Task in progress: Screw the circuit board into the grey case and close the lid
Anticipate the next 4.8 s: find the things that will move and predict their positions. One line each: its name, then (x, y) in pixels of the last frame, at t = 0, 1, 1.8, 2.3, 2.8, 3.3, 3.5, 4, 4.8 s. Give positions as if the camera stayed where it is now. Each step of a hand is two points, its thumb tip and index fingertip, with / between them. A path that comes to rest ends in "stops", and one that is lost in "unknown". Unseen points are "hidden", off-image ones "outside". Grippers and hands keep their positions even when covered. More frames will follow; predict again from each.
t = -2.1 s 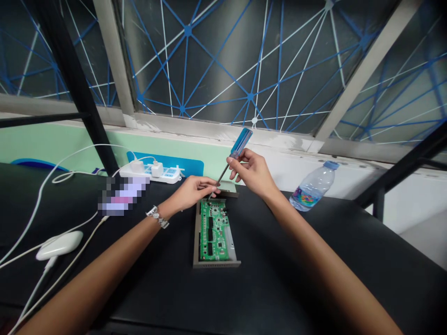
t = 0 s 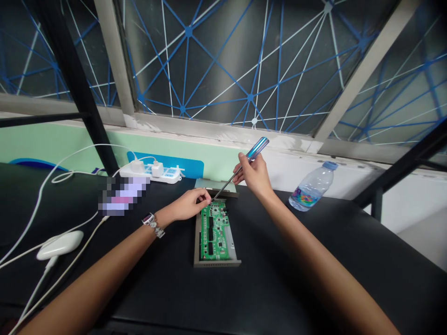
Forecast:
blue-handled screwdriver: (243, 165) (244, 164) (241, 162) (242, 162) (242, 161) (235, 164) (231, 164) (222, 164) (217, 164)
grey case base with green circuit board: (216, 233) (216, 233) (216, 233) (216, 233) (222, 234) (226, 236) stops
left hand: (211, 202)/(211, 205) (213, 204)/(212, 205) (214, 203)/(211, 205) (215, 203)/(213, 204) (204, 202)/(214, 201) (216, 201)/(218, 199) (215, 200)/(217, 200) (213, 200)/(213, 200) (216, 193)/(221, 194)
right hand: (238, 153)/(246, 157) (239, 153)/(245, 156) (231, 157)/(237, 153) (232, 157)/(238, 151) (232, 157)/(238, 153) (223, 162)/(229, 160) (220, 163)/(226, 159) (212, 163)/(218, 160) (208, 176)/(210, 170)

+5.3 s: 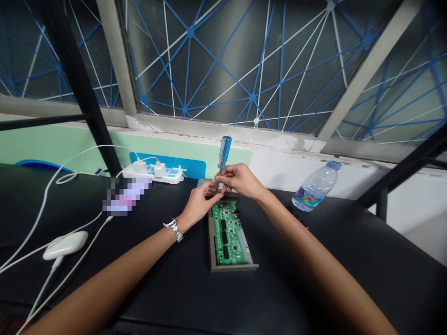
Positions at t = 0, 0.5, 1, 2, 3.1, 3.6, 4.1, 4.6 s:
right hand: (215, 179)/(218, 183) (213, 179)/(216, 178) (216, 178)/(220, 180) (217, 181)/(214, 181) (214, 176)/(217, 175) (219, 172)/(222, 168) stops

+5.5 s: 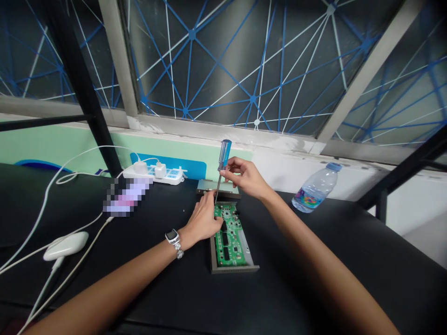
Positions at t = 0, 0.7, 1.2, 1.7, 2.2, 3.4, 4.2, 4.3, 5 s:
blue-handled screwdriver: (221, 168) (224, 168) (251, 150) (266, 237) (269, 243) stops
grey case base with green circuit board: (230, 237) (230, 237) (230, 237) (227, 234) (223, 232) (227, 211) stops
grey metal lid: (218, 189) (218, 189) (218, 189) (218, 189) (218, 188) (234, 206) (233, 210) stops
left hand: (217, 217)/(219, 192) (216, 216)/(219, 194) (218, 215)/(218, 194) (212, 222)/(210, 203) (208, 217)/(203, 216) (214, 198)/(209, 187) stops
right hand: (220, 173)/(226, 171) (221, 171)/(227, 170) (242, 159)/(242, 160) (255, 219)/(258, 204) (234, 197)/(233, 191) (250, 204)/(242, 201) (248, 209)/(240, 212) (249, 208)/(241, 213) (250, 209)/(243, 216)

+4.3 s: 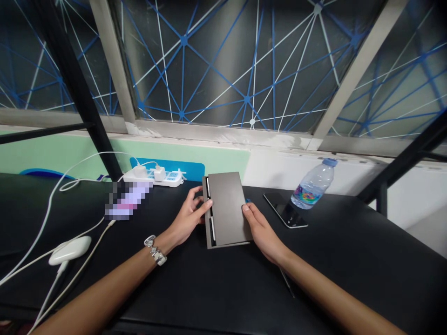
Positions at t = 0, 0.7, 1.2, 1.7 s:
grey case base with green circuit board: (226, 212) (226, 212) (225, 214) (232, 204)
left hand: (211, 200)/(207, 189) (211, 200)/(206, 188) (212, 202)/(206, 189) (199, 196)/(201, 197)
right hand: (245, 206)/(238, 211) (246, 207)/(240, 214) (240, 211)/(233, 215) (243, 208)/(240, 196)

